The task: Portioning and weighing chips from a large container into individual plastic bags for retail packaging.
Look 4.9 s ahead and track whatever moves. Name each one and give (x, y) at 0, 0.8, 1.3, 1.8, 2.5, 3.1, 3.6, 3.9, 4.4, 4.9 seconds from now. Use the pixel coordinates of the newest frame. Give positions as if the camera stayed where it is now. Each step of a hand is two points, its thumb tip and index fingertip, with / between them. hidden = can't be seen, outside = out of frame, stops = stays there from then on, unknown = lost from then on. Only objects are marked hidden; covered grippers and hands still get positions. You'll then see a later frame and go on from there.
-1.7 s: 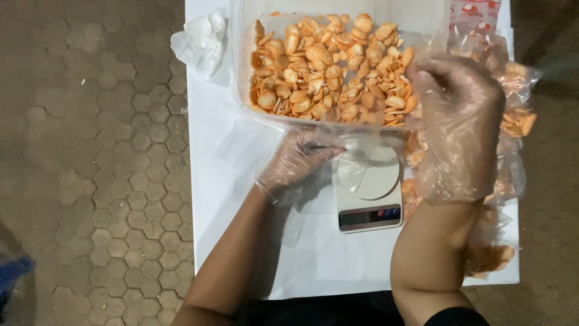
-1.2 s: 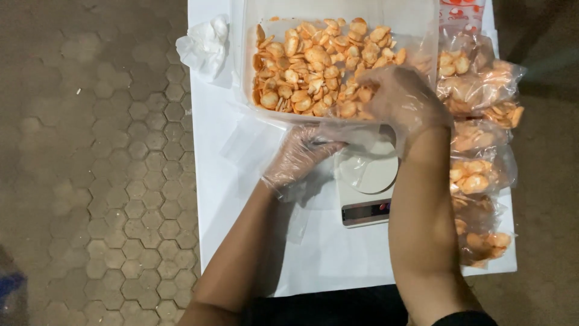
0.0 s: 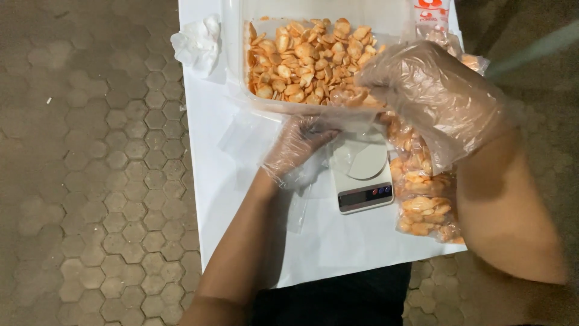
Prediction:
clear plastic bag of chips: (355, 105) (350, 110) (350, 111) (354, 112) (356, 115) (356, 117) (354, 115) (356, 117) (357, 116) (355, 113)
right hand: (381, 92)/(363, 78) (320, 74)/(305, 60) (325, 75)/(309, 53) (374, 65)/(365, 57) (389, 102)/(373, 102) (373, 105)/(359, 65) (372, 181)/(369, 173) (368, 173)/(365, 166) (386, 92)/(387, 83) (387, 85)/(382, 77)

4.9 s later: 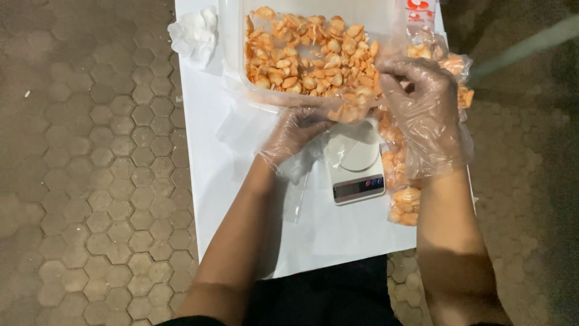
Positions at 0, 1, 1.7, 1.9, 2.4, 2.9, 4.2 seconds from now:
right hand: (384, 76)/(380, 68) (399, 86)/(399, 77) (366, 54)/(349, 41) (342, 42)/(333, 24) (344, 39)/(344, 32) (371, 77)/(367, 60) (355, 83)/(333, 66)

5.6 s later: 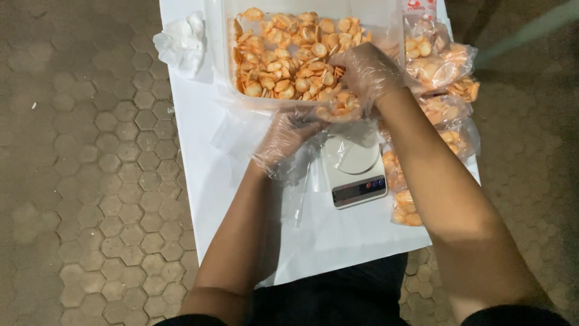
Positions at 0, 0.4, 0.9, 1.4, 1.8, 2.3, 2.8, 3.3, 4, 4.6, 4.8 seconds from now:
clear plastic bag of chips: (342, 104) (340, 102) (345, 101) (345, 96) (340, 99) (342, 97) (342, 97) (343, 98) (350, 95) (349, 95) (343, 97)
right hand: (349, 80)/(326, 66) (338, 68)/(326, 60) (365, 62)/(360, 48) (369, 61)/(363, 35) (353, 96)/(337, 77) (352, 95)/(339, 73) (353, 55)/(349, 46) (343, 87)/(343, 65) (370, 60)/(366, 42) (362, 71)/(358, 59) (352, 82)/(339, 74)

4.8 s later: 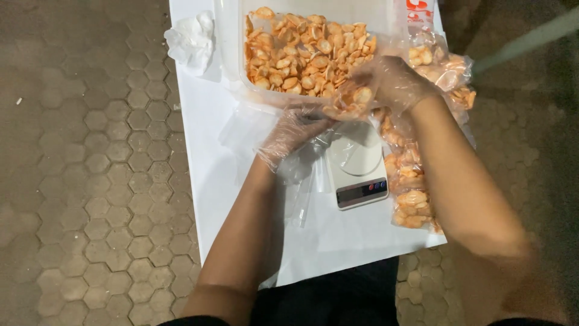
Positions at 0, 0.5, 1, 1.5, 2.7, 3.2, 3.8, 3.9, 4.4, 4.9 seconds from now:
clear plastic bag of chips: (353, 100) (351, 102) (353, 100) (355, 97) (382, 152) (375, 136) (375, 136) (375, 136) (375, 136) (367, 118)
left hand: (336, 121)/(342, 113) (334, 123)/(338, 116) (335, 123)/(339, 117) (334, 123)/(341, 116) (381, 167)/(389, 153) (343, 166)/(321, 134) (319, 159)/(309, 153) (316, 161)/(306, 151) (370, 151)/(348, 125) (347, 118)/(343, 118)
right hand: (363, 86)/(349, 78) (353, 75)/(357, 61) (368, 82)/(364, 62) (373, 109)/(369, 74) (466, 158)/(474, 139) (539, 148)/(534, 150) (474, 171)/(478, 160) (478, 171)/(481, 160) (473, 168)/(476, 160) (487, 163)/(491, 157)

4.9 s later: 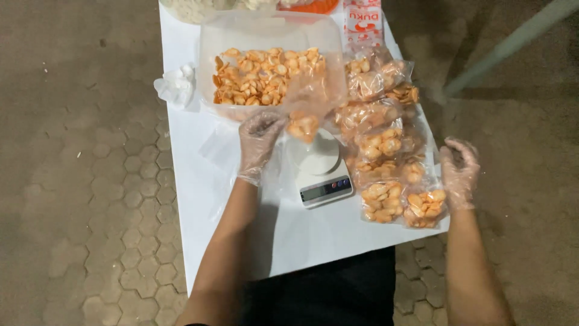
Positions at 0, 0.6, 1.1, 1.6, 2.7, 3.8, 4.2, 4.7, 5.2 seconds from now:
clear plastic bag of chips: (304, 118) (301, 117) (301, 117) (278, 102) (282, 79) (279, 82) (278, 86) (306, 107) (445, 164)
left hand: (286, 120)/(281, 120) (292, 123)/(292, 117) (293, 120)/(293, 114) (265, 112)/(263, 113) (271, 79)/(273, 65) (265, 86)/(268, 66) (269, 81)/(272, 74) (287, 101)/(287, 94) (271, 82)/(274, 83)
right hand: (445, 149)/(448, 142) (304, 90)/(323, 80) (323, 76)/(315, 72) (299, 104)/(292, 65) (306, 74)/(286, 63) (285, 93)/(280, 70) (280, 76)/(276, 63) (305, 108)/(313, 86) (461, 150)/(462, 150)

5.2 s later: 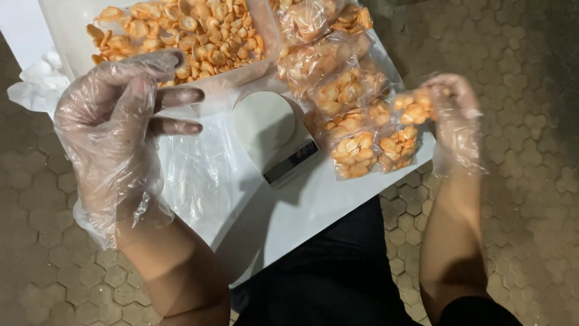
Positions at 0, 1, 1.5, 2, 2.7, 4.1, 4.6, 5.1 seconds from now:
clear plastic bag of chips: (414, 106) (394, 129) (387, 131) (392, 124) stops
empty clear plastic bag: (197, 177) (197, 177) (197, 177) (197, 177) (185, 203) (128, 61) (142, 53) (124, 42)
left hand: (148, 76)/(158, 73) (54, 110)/(84, 111) outside/(23, 197) (177, 191)/(154, 196) (155, 204)/(150, 209) outside/(56, 77) (23, 57)/(59, 96) (14, 75)/(38, 60)
right hand: (431, 86)/(431, 85) (416, 104)/(412, 96) (400, 116)/(402, 103) (355, 189)/(334, 142) (158, 186)/(144, 180) (203, 25)/(201, 11) outside (199, 60)/(185, 21)

